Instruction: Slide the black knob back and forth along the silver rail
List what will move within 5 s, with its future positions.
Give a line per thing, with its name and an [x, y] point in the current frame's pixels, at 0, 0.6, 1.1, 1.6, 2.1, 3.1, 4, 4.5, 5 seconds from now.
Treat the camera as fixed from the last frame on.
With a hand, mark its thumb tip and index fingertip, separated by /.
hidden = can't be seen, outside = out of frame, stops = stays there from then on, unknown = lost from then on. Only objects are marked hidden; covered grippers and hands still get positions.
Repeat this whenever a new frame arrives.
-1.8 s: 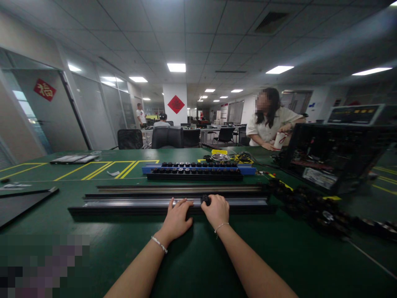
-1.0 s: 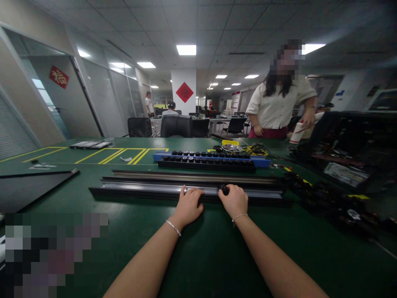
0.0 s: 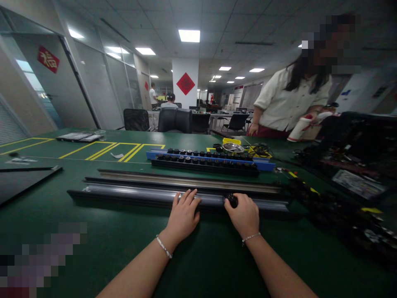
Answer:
black socket knob: [233, 200] [245, 200] [261, 201] [282, 202] [312, 206] hidden hidden hidden hidden
long black rail with sockets: [204, 166] [204, 166] [204, 166] [204, 166] [204, 166] [202, 168] [185, 202] [164, 211] [163, 210]
black socket knob: hidden hidden hidden hidden hidden [253, 168] [266, 204] [245, 214] [244, 210]
black socket knob: hidden hidden hidden hidden hidden [245, 168] [253, 203] [233, 212] [233, 210]
black socket knob: hidden hidden hidden hidden hidden [237, 167] [240, 203] [220, 211] [218, 209]
black socket knob: hidden hidden hidden hidden hidden [229, 167] [227, 202] [208, 209] [206, 208]
black socket knob: hidden hidden hidden hidden hidden [222, 166] [213, 202] [196, 207] [194, 206]
black socket knob: hidden hidden hidden hidden hidden [214, 166] [200, 198] [183, 206] [183, 204]
left hand: [197, 212]/[202, 201] [195, 212]/[202, 201] [195, 212]/[201, 202] [191, 211]/[199, 203] [191, 207]/[194, 203] unknown
right hand: [228, 200]/[232, 198] [243, 201]/[245, 195] [260, 201]/[261, 195] [281, 203]/[280, 197] [312, 207]/[308, 202] [253, 176]/[257, 177] [271, 219]/[272, 220] [250, 228]/[249, 230] [242, 213]/[244, 202]

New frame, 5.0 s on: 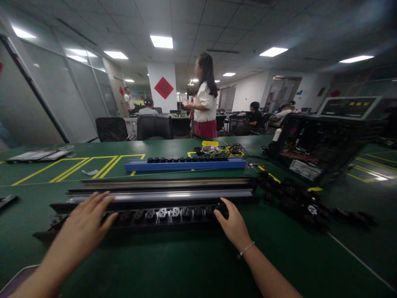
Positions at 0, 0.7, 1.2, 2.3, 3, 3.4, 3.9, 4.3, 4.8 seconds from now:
black socket knob: [221, 208] [221, 211] [224, 211] [230, 209] [266, 208] [285, 209] [276, 204] hidden hidden
left hand: [113, 217]/[118, 200] [204, 223]/[206, 205] [210, 242]/[218, 224] [218, 242]/[220, 220] [215, 246]/[221, 223] [204, 242]/[218, 225] [198, 243]/[210, 222] [196, 242]/[209, 223] [196, 239]/[208, 223]
right hand: [218, 211]/[221, 200] [219, 212]/[218, 203] [221, 214]/[220, 204] [226, 209]/[228, 203] [259, 207]/[261, 202] [280, 209]/[281, 202] [274, 206]/[277, 197] [209, 212]/[209, 200] [213, 213]/[211, 203]

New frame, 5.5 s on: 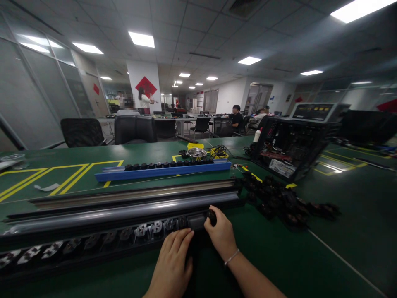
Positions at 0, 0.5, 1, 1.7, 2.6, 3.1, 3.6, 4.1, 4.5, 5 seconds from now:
black socket knob: [212, 217] [216, 215] [246, 206] [253, 201] hidden hidden hidden hidden hidden hidden
black socket knob: [182, 221] [182, 221] [182, 221] [182, 221] [185, 221] [187, 222] [194, 221] [200, 219] [208, 217] [218, 212]
left hand: [183, 255]/[194, 234] [182, 255]/[194, 233] [182, 255]/[194, 233] [181, 253]/[193, 232] [180, 251]/[189, 241] [179, 252]/[189, 243] [179, 251]/[187, 248] [179, 252]/[187, 249] [179, 253]/[189, 239] [179, 252]/[189, 239]
right hand: [211, 219]/[209, 207] [215, 217]/[214, 207] [242, 207]/[243, 200] [252, 202]/[251, 195] [185, 225]/[183, 216] [187, 224]/[185, 217] [194, 222]/[193, 215] [200, 220]/[199, 213] [207, 218]/[206, 213] [218, 215]/[216, 210]

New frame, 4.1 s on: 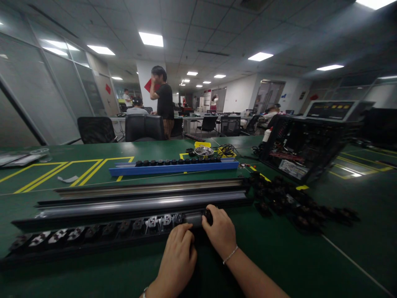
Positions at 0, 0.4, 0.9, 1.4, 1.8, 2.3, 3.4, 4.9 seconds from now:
black socket knob: [208, 216] [215, 214] [225, 210] [254, 207] [257, 205] hidden hidden hidden
black socket knob: [180, 218] [180, 218] [180, 218] [180, 218] [180, 218] [177, 217] [194, 214] [234, 205]
left hand: [187, 246]/[194, 243] [187, 246]/[197, 234] [187, 246]/[196, 234] [187, 243]/[195, 231] [187, 247]/[196, 229] [172, 248]/[178, 226] stops
right hand: [207, 216]/[207, 210] [214, 215]/[214, 210] [225, 213]/[224, 208] [252, 210]/[253, 206] [258, 208]/[258, 203] [177, 218]/[176, 210] [197, 214]/[195, 208] [233, 206]/[233, 201]

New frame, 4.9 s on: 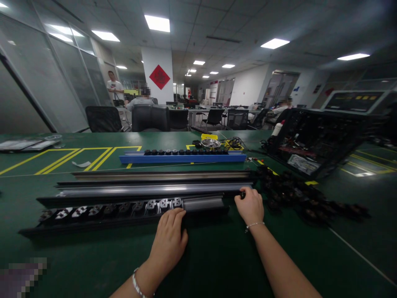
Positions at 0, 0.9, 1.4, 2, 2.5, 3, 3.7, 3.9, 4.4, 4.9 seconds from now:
black socket knob: [242, 195] [265, 199] hidden hidden hidden hidden hidden hidden hidden hidden
black socket knob: [177, 202] [177, 202] [176, 203] [177, 203] [182, 202] [184, 202] [189, 202] [194, 202] [206, 201] [212, 200]
left hand: [181, 228]/[187, 213] [176, 226]/[180, 217] [171, 223]/[174, 214] [172, 226]/[177, 213] [173, 225]/[177, 213] [175, 225]/[179, 213] [176, 227]/[182, 210] stops
right hand: [241, 196]/[241, 191] [266, 201]/[263, 197] [174, 207]/[176, 197] [176, 207]/[177, 199] [181, 207]/[180, 199] [184, 206]/[183, 199] [190, 205]/[188, 198] [195, 204]/[193, 198] [207, 203]/[205, 196] [210, 200]/[210, 197]

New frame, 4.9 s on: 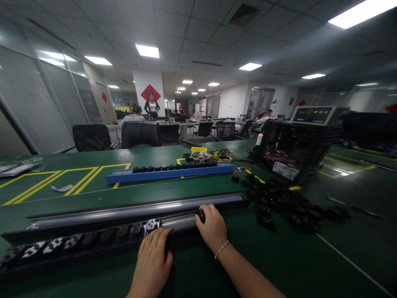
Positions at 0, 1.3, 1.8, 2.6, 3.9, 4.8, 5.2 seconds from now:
black socket knob: [201, 215] [211, 213] [214, 211] [243, 219] hidden hidden hidden
left hand: [163, 249]/[170, 231] [164, 249]/[170, 231] [164, 249]/[170, 231] [164, 249]/[170, 231] [144, 228]/[145, 219] stops
right hand: [200, 216]/[200, 213] [211, 213]/[209, 208] [213, 213]/[211, 207] [244, 221]/[240, 213] [154, 230]/[154, 216] [154, 229]/[155, 221] [158, 229]/[159, 220]

